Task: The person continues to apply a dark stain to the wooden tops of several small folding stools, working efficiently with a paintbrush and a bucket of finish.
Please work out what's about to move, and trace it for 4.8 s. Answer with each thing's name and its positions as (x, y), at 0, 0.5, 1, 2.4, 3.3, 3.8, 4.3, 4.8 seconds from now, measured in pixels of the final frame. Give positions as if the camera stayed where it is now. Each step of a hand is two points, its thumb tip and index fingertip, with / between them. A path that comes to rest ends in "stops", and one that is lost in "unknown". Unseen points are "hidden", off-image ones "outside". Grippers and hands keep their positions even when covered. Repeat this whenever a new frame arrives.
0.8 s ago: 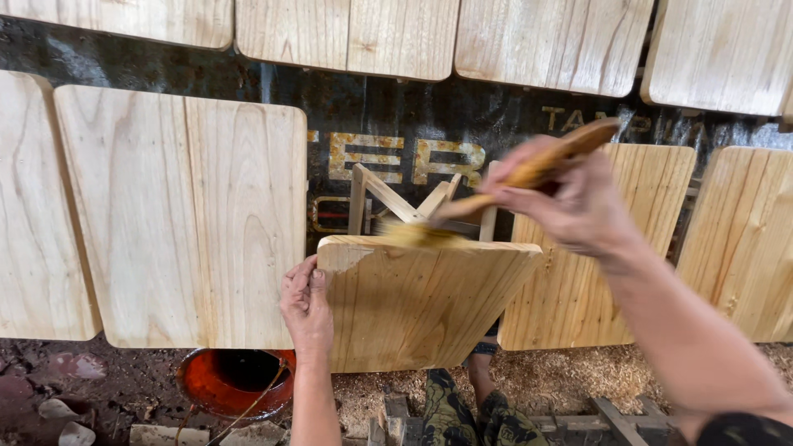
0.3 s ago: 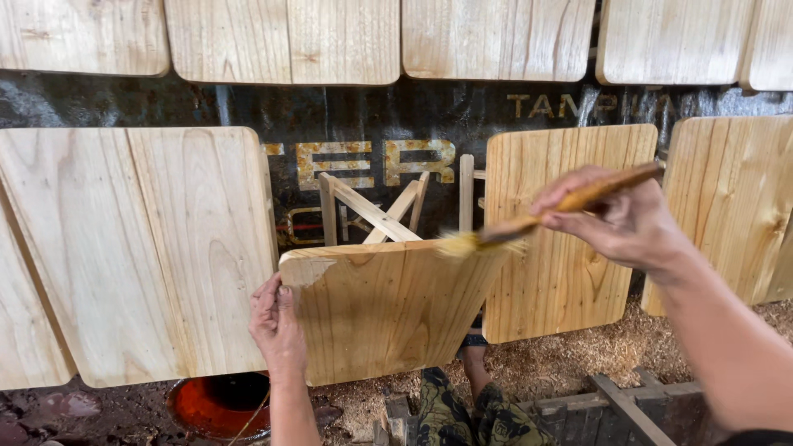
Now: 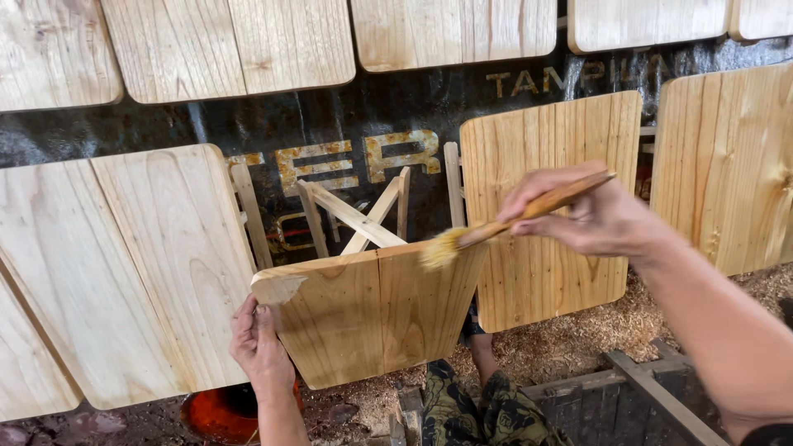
wooden-handled paintbrush: (514, 222) (588, 225) (582, 206) (289, 350) (202, 285) (204, 264) (190, 231) (235, 424)
small wooden folding stool: (368, 312) (370, 305) (370, 280) (286, 292) (293, 310) (311, 315) (312, 314) (304, 300)
left hand: (264, 308)/(254, 294) (254, 309)/(242, 296) (246, 270)/(235, 261) (311, 385)/(316, 369) (341, 361)/(338, 312) (354, 363)/(343, 313) (349, 364)/(343, 311) (366, 364)/(339, 314)
right hand: (521, 228)/(504, 219) (585, 244)/(579, 232) (590, 216)/(604, 206) (297, 364)/(293, 355) (218, 290)/(200, 290) (220, 272)/(216, 271) (202, 231)/(195, 236) (236, 439)/(253, 433)

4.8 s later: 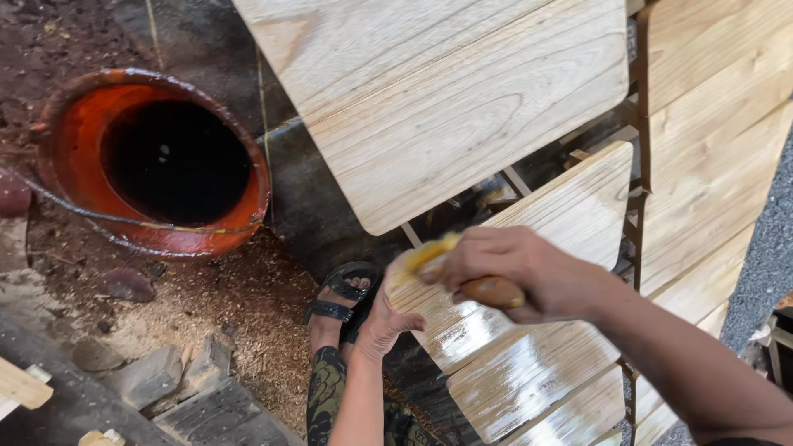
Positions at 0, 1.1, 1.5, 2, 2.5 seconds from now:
wooden-handled paintbrush: (460, 273) (612, 172) (480, 270) (394, 338) (351, 356)
small wooden folding stool: (523, 248) (515, 264) (513, 255) (506, 255) (506, 255)
left hand: (433, 329)/(413, 256) (434, 319)/(405, 250) (426, 303)/(390, 237) (364, 317)/(338, 287) (393, 440)/(358, 437)
right hand: (456, 289)/(452, 300) (626, 178)/(611, 171) (486, 292)/(471, 285) (384, 390)/(385, 366) (331, 384)/(328, 378)

